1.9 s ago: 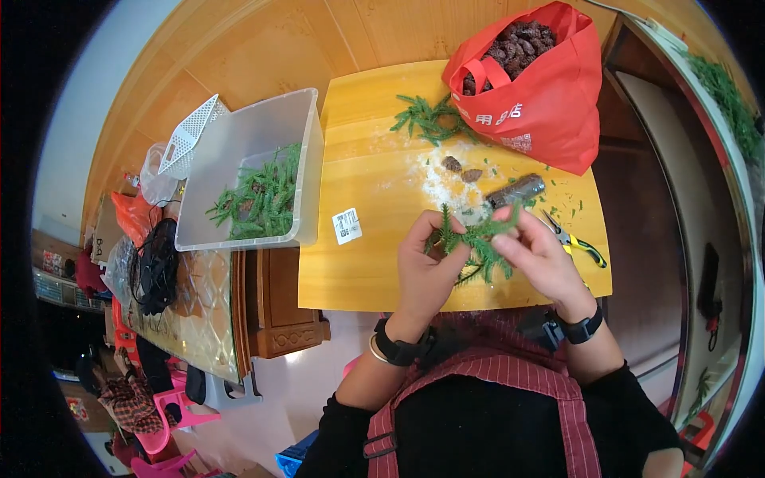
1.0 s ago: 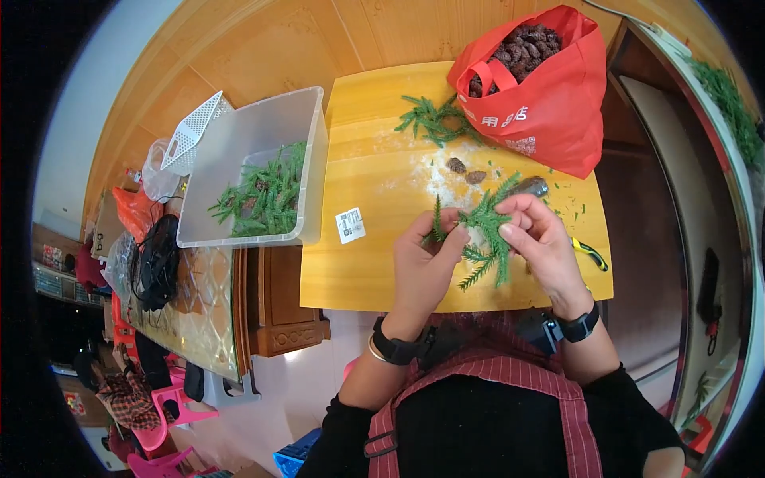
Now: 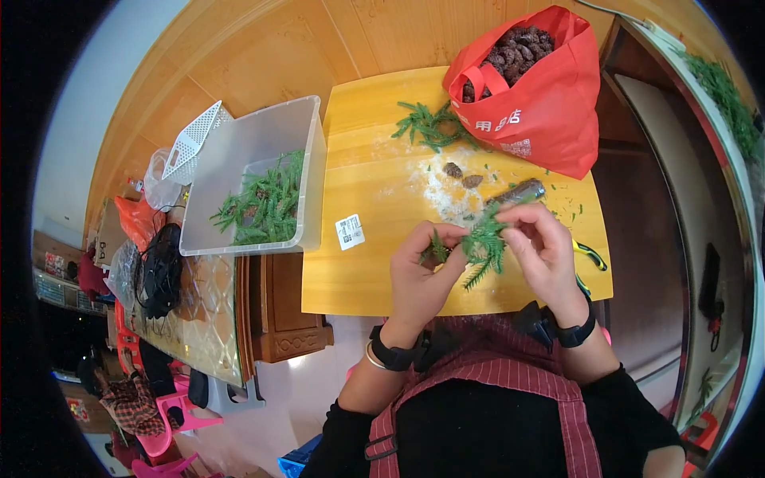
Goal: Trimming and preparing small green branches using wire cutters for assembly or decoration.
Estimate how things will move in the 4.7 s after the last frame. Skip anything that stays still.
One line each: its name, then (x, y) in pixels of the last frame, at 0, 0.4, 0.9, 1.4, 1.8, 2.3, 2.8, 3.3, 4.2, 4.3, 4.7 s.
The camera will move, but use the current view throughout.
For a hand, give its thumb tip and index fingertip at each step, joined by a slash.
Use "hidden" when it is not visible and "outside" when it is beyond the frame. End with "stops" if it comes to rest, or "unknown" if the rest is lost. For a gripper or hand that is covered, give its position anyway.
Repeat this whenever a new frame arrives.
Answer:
left hand: (465, 249)/(464, 234) (464, 240)/(461, 225) (465, 237)/(462, 226) (472, 236)/(472, 221) (471, 236)/(469, 217) (470, 243)/(464, 218) (484, 251)/(471, 203) (484, 251)/(472, 210) (470, 248)/(463, 233) (474, 247)/(466, 234) (476, 250)/(464, 240)
right hand: (500, 236)/(502, 221) (491, 247)/(494, 225) (496, 246)/(497, 240) (498, 237)/(484, 240) (494, 244)/(489, 231) (493, 235)/(495, 215) (489, 239)/(488, 228) (495, 245)/(497, 229) (495, 242)/(498, 221) (496, 244)/(499, 227) (495, 249)/(502, 235)

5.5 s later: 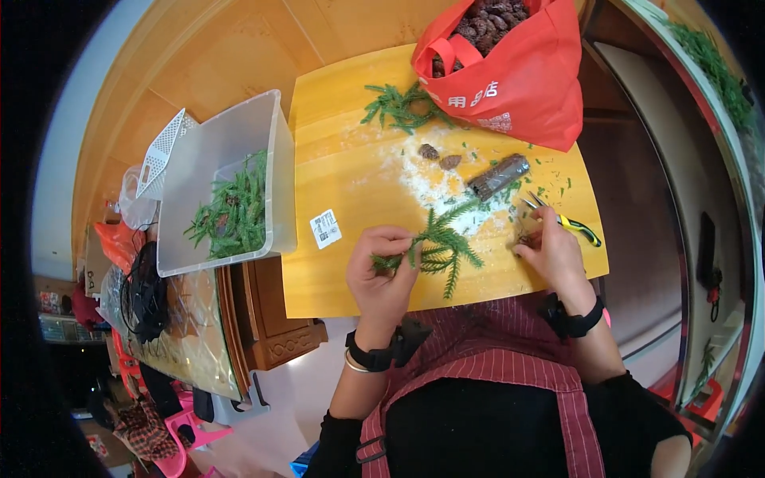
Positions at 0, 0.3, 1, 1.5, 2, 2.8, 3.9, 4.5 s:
green fir sprig bunch: (440, 241) (453, 237) (462, 227) (458, 232) (460, 232) (463, 232) (479, 251) (481, 287)
small brown pine cone: (527, 240) (531, 241) (477, 279) (488, 258) (472, 256) (466, 252) hidden hidden
left hand: (415, 246)/(405, 246) (429, 245)/(420, 243) (450, 233)/(440, 229) (444, 243)/(436, 236) (449, 254)/(442, 243) (467, 266)/(446, 244) (476, 286)/(470, 275) (484, 304)/(475, 294)
right hand: (525, 246)/(538, 217) (521, 253)/(558, 188) (469, 294)/(489, 237) (486, 276)/(504, 207) (479, 272)/(497, 212) (474, 274)/(504, 228) (498, 281)/(479, 245) (490, 295)/(484, 262)

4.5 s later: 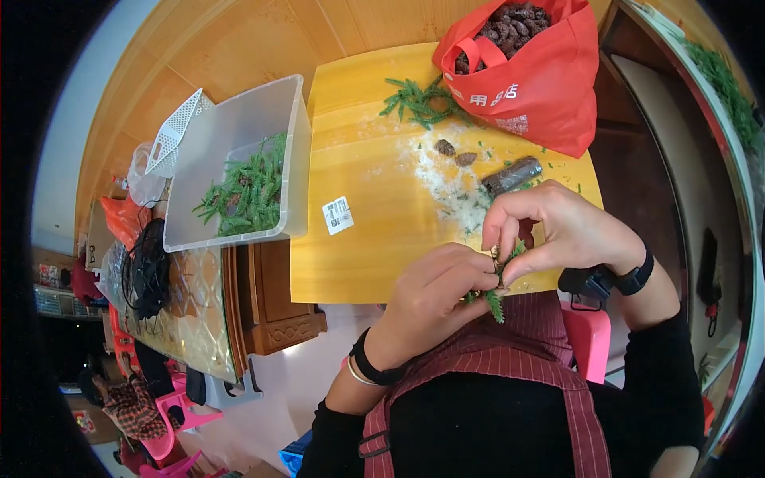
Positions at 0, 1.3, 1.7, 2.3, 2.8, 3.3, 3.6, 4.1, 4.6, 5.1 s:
green fir sprig bunch: (496, 277) (490, 228) (500, 263) (498, 234) (498, 217) (496, 207) (496, 206) (496, 212) (489, 223) (487, 235)
left hand: (496, 294)/(490, 282) (489, 260)/(487, 245) (499, 271)/(513, 192) (512, 262)/(506, 225) (491, 224)/(498, 198) (486, 211)/(486, 190) (486, 211)/(487, 186) (476, 211)/(484, 191) (489, 221)/(481, 202) (498, 235)/(491, 216)
right hand: (504, 285)/(500, 252) (506, 238)/(513, 225) (517, 266)/(523, 250) (527, 239)/(531, 226) (516, 214)/(523, 202) (511, 223)/(517, 170) (513, 217)/(514, 162) (511, 233)/(507, 220) (513, 259)/(523, 252) (512, 270)/(525, 258)

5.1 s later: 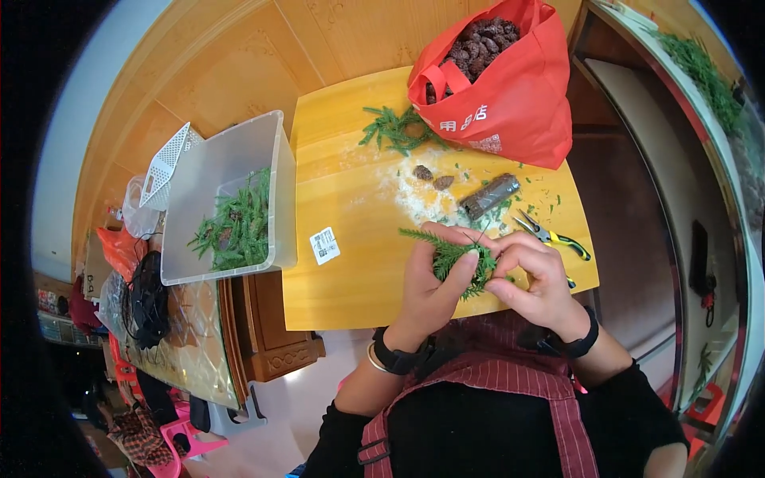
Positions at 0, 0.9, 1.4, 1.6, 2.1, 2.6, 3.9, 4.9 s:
green fir sprig bunch: (461, 259) (453, 260) (455, 273) (459, 273) (452, 261) (446, 256) (450, 273) (449, 277)
yellow and black pliers: (550, 238) (550, 247) (550, 262) (546, 264) (543, 259) (536, 269) (534, 259) (532, 259)
left hand: (471, 258)/(463, 241) (471, 271)/(453, 244) (476, 286)/(462, 254) (479, 290)/(465, 258) (476, 279)/(461, 251) (465, 267)/(448, 240) (467, 276)/(458, 248) (460, 274)/(467, 250)
right hand: (489, 290)/(501, 278) (563, 263)/(569, 252) (569, 291)/(578, 279) (564, 285)/(574, 274) (561, 276)/(574, 272) (552, 306)/(559, 298) (549, 286)/(558, 273) (545, 283)/(555, 271)

